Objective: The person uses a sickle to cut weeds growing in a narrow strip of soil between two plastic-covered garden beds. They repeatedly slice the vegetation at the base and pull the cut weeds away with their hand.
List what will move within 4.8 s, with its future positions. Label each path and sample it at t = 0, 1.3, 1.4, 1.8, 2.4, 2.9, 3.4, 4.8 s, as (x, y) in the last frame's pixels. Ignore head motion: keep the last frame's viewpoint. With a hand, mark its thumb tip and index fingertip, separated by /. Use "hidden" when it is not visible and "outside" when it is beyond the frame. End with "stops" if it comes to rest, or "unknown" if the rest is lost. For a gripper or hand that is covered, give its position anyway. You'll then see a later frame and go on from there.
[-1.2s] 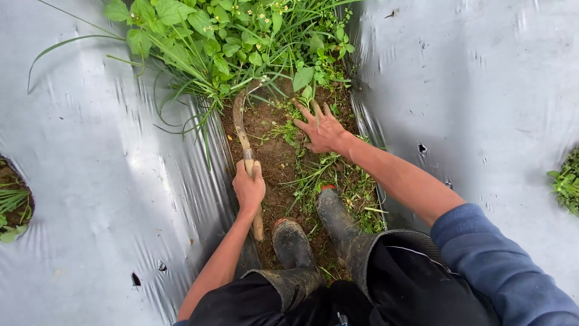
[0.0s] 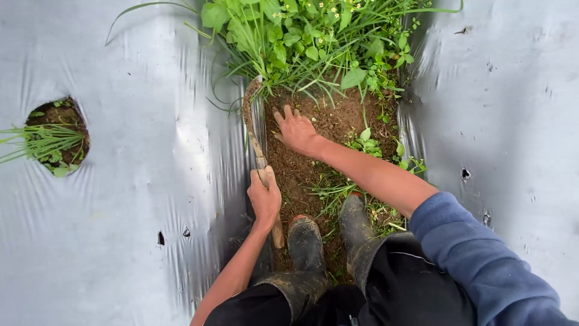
curved sickle with wooden handle: (260, 159) (295, 147) (299, 139) (328, 162) (318, 147) (328, 168) (313, 164) (279, 167)
bunch of cut green weeds: (362, 170) (380, 176) (377, 174) (380, 175) (380, 177) (383, 178) (381, 179) (381, 171)
left hand: (264, 170)/(266, 176) (300, 146)/(295, 146) (305, 140)/(297, 141) (334, 169)/(324, 164) (332, 158)/(313, 146) (326, 183)/(320, 166) (318, 178)/(309, 164) (287, 171)/(278, 166)
right hand: (278, 137)/(279, 116) (352, 186)/(358, 175) (351, 185)/(359, 174) (359, 196)/(364, 181) (358, 198)/(363, 184) (361, 199)/(366, 185) (361, 197)/(365, 184) (366, 162)/(371, 175)

